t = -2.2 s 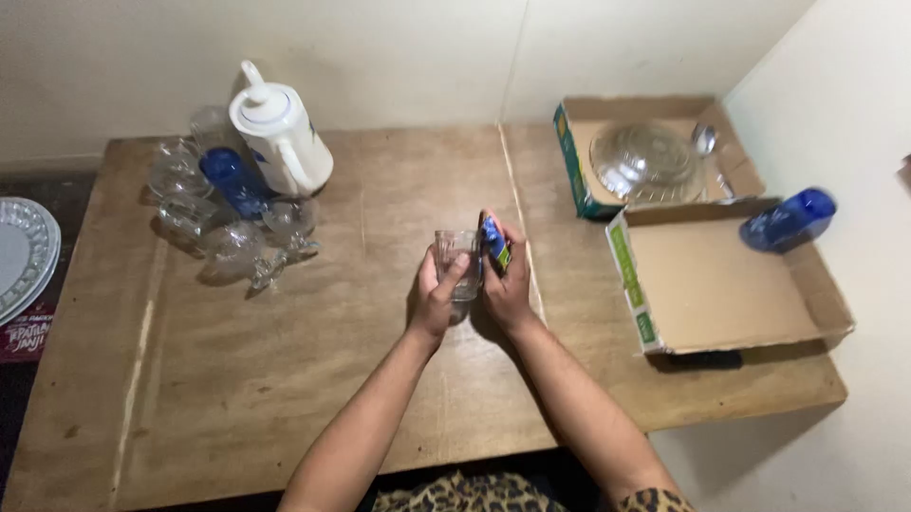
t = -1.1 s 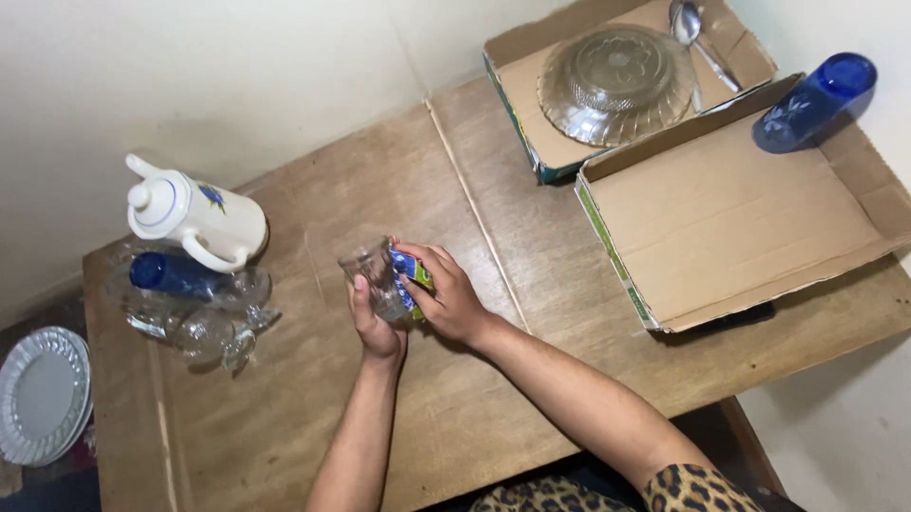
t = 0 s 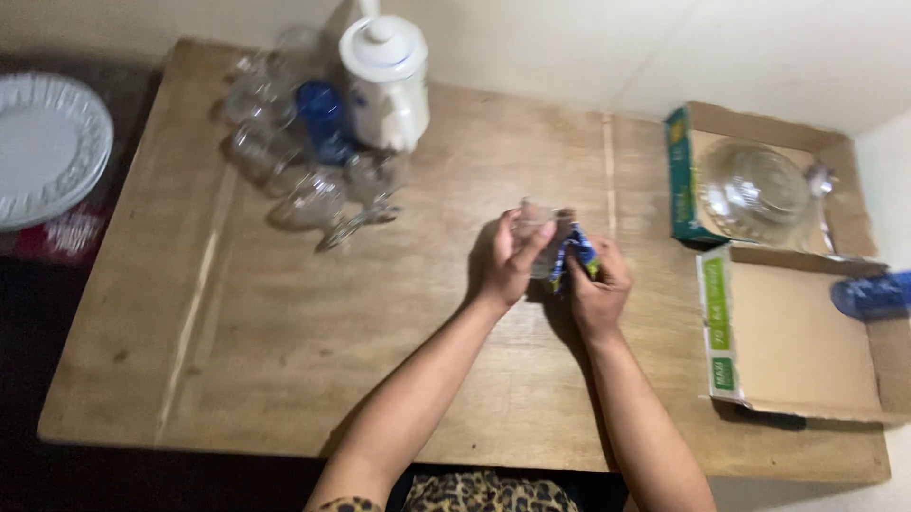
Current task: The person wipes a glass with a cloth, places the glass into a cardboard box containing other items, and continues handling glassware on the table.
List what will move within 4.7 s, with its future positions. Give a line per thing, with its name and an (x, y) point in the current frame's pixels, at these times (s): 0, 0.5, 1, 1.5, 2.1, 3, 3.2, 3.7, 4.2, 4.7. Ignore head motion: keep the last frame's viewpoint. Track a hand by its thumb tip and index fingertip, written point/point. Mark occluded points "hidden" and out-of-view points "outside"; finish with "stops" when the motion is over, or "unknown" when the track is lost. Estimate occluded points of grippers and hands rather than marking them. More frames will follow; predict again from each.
clear ribbed drinking glass: (538, 242) (543, 221) (548, 252) (526, 262) (515, 252) (534, 265) (527, 265) (525, 265) (542, 305) (539, 304)
red and blue patterned cloth: (575, 252) (563, 249) (577, 229) (535, 277) (580, 247) (554, 231) (552, 240) (543, 286) (580, 275) (571, 271)
left hand: (552, 229)/(534, 222) (528, 212)/(530, 222) (568, 258)/(538, 226) (540, 265)/(534, 229) (517, 275)/(497, 247) (530, 255)/(530, 240) (518, 260)/(524, 244) (541, 259)/(507, 245) (545, 305)/(542, 268) (552, 311)/(525, 266)
right hand: (565, 251)/(570, 244) (550, 266)/(557, 233) (571, 245)/(578, 219) (504, 282)/(508, 255) (544, 257)/(567, 219) (544, 253)/(555, 210) (542, 259)/(555, 212) (534, 306)/(546, 261) (559, 294)/(598, 250) (560, 290)/(564, 255)

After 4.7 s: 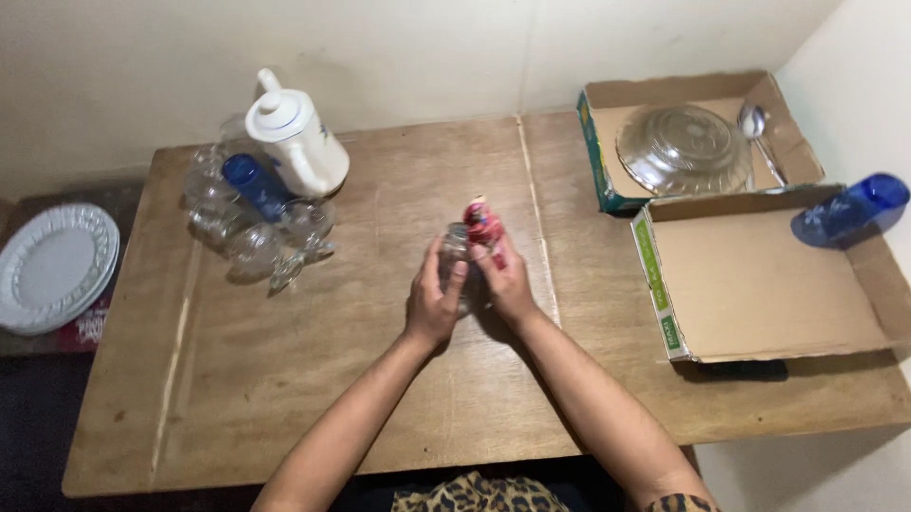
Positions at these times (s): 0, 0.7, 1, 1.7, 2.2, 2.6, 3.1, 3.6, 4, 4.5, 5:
clear ribbed drinking glass: (460, 266) (498, 225) (471, 173) (485, 225) (438, 253) (440, 300) (428, 313) (402, 318) (368, 212) (291, 159) (241, 149)
red and blue patterned cloth: (484, 230) (524, 177) (486, 189) (512, 197) (450, 272) (456, 301) (427, 330) (399, 318) (393, 244) (322, 203) (278, 172)
left hand: (464, 265)/(446, 238) (498, 217)/(492, 199) (466, 174)/(464, 160) (485, 219)/(483, 200) (416, 249)/(438, 233) (420, 295)/(450, 281) (404, 312)/(429, 302) (381, 318)/(404, 308) (350, 211)/(370, 172) (253, 171)/(281, 123) (196, 132)/(231, 124)
right hand: (475, 248)/(477, 219) (525, 173)/(507, 166) (487, 195)/(499, 166) (510, 202)/(512, 174) (465, 292)/(457, 246) (459, 315)/(453, 288) (433, 352)/(422, 328) (416, 333)/(389, 314) (400, 283)/(397, 227) (345, 238)/(331, 177) (289, 192)/(279, 136)

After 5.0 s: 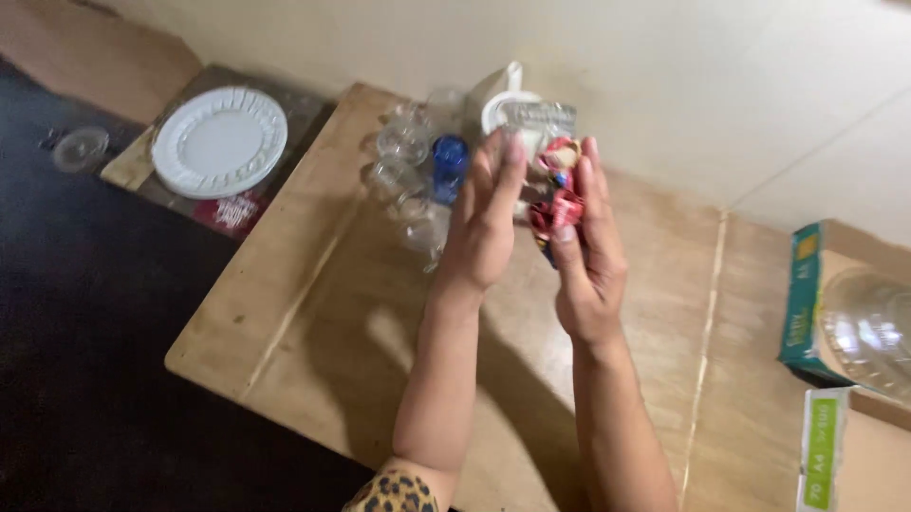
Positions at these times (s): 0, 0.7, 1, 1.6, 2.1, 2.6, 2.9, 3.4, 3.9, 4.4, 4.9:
clear ribbed drinking glass: (538, 156) (686, 203) (659, 192) (599, 183) (740, 285) (662, 208) (712, 247) (516, 180) (693, 231) (678, 227) (739, 276)
red and blue patterned cloth: (558, 196) (736, 192) (681, 252) (611, 239) (820, 241) (653, 246) (758, 239) (557, 250) (758, 182) (673, 250) (795, 285)
left hand: (534, 135)/(523, 115) (710, 224)/(680, 150) (651, 207)/(621, 127) (599, 179)/(590, 132) (758, 303)/(730, 258) (636, 211)/(642, 175) (752, 286)/(701, 204) (481, 193)/(498, 160) (733, 264)/(662, 169) (675, 257)/(691, 273) (742, 301)/(767, 282)
right hand: (557, 222)/(582, 160) (704, 245)/(748, 170) (665, 296)/(727, 216) (597, 273)/(654, 209) (778, 292)/(854, 242) (629, 281)/(700, 212) (716, 291)/(780, 220) (545, 290)/(596, 219) (763, 219)/(769, 160) (658, 280)/(698, 218) (773, 309)/(833, 254)

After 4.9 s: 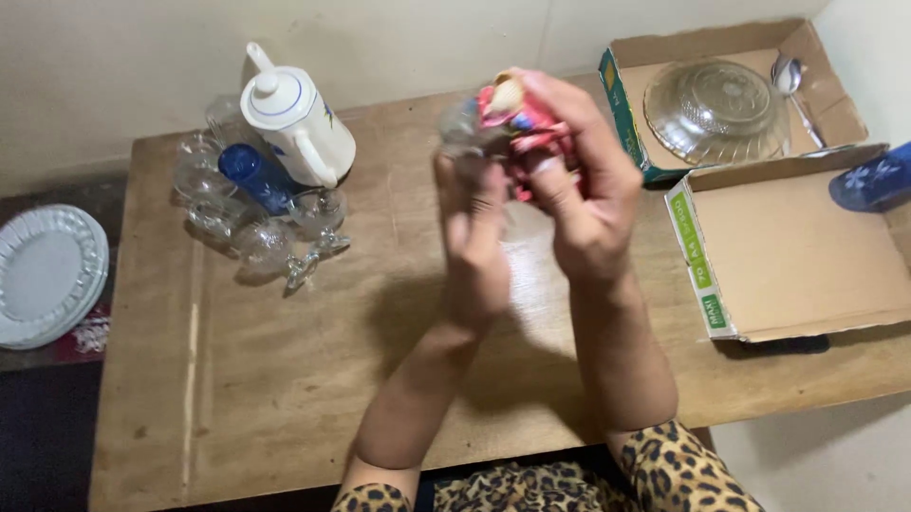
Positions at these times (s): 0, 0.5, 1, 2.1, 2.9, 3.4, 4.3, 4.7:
clear ribbed drinking glass: (481, 149) (422, 161) (339, 165) (403, 172) (378, 190) (390, 195) (365, 205) (446, 236)
red and blue patterned cloth: (525, 132) (490, 142) (428, 197) (450, 151) (402, 182) (450, 191) (458, 203) (440, 220)
left hand: (492, 171)/(509, 142) (415, 171)/(434, 114) (334, 170)/(354, 122) (413, 196)/(391, 158) (386, 208)/(360, 154) (388, 200)/(374, 156) (346, 212)/(337, 155) (408, 230)/(433, 198)
right hand: (526, 163)/(530, 88) (490, 182)/(500, 99) (421, 238)/(431, 148) (448, 196)/(436, 106) (413, 230)/(424, 151) (445, 220)/(427, 207) (451, 227)/(452, 163) (453, 234)/(428, 184)

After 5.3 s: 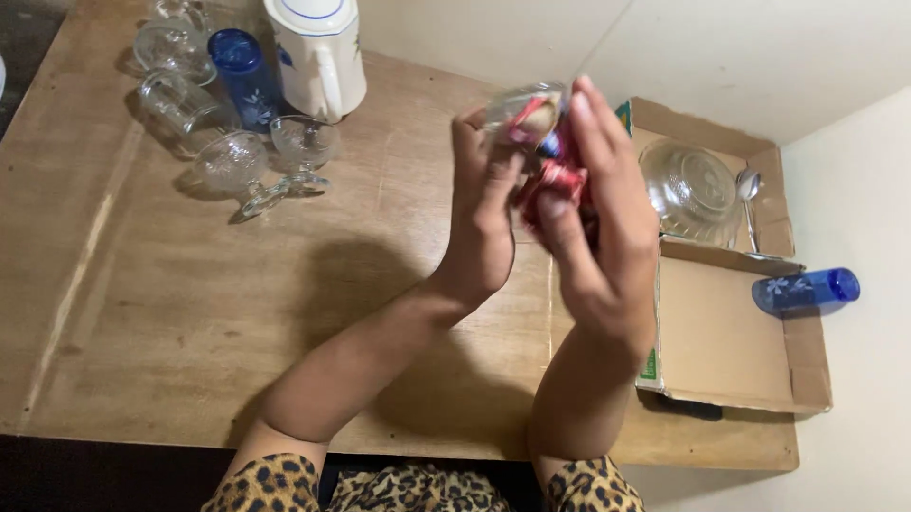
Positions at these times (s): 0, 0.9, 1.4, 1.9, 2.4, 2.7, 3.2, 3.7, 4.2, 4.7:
clear ribbed drinking glass: (527, 145) (559, 226) (558, 224) (432, 140) (421, 124) (449, 118) (579, 158) (580, 213) (570, 198) (614, 194)
red and blue patterned cloth: (549, 161) (615, 154) (604, 144) (499, 145) (491, 154) (483, 188) (614, 178) (622, 218) (560, 242) (660, 165)
left hand: (514, 156)/(519, 115) (561, 187)/(556, 144) (560, 190)/(547, 111) (413, 142)/(389, 51) (411, 202)/(328, 69) (426, 150)/(401, 49) (582, 194)/(539, 80) (619, 269)/(577, 161) (537, 150)/(575, 161) (628, 243)/(623, 147)
right hand: (549, 190)/(575, 105) (585, 159)/(602, 135) (594, 158)/(589, 127) (478, 181)/(517, 99) (459, 223)/(454, 199) (458, 256)/(464, 253) (610, 191)/(605, 143) (611, 214)/(642, 185) (542, 221)/(543, 233) (640, 165)/(668, 138)

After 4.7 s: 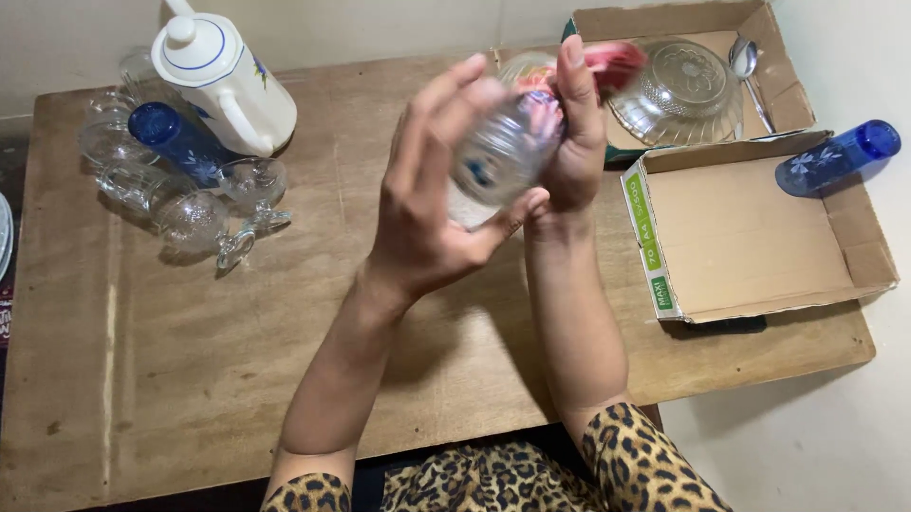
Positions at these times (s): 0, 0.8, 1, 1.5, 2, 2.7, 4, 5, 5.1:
clear ribbed drinking glass: (510, 139) (386, 173) (362, 162) (354, 169) (354, 169) (349, 147) (359, 142) (445, 199) (462, 195)
red and blue patterned cloth: (567, 85) (464, 163) (424, 182) (384, 196) (396, 188) (387, 181) (364, 166) (501, 184) (529, 160)
left hand: (553, 185)/(489, 88) (386, 170)/(361, 115) (257, 130)/(298, 89) (252, 117)/(302, 78) (300, 97)/(331, 71) (317, 81)/(302, 45) (354, 94)/(319, 53) (418, 138)/(487, 186) (399, 124)/(488, 215)
right hand: (548, 92)/(560, 53) (479, 157)/(472, 147) (421, 199)/(452, 171) (349, 297)/(341, 175) (366, 292)/(381, 129) (353, 236)/(333, 163) (349, 238)/(328, 167) (434, 199)/(453, 169) (447, 159)/(479, 172)

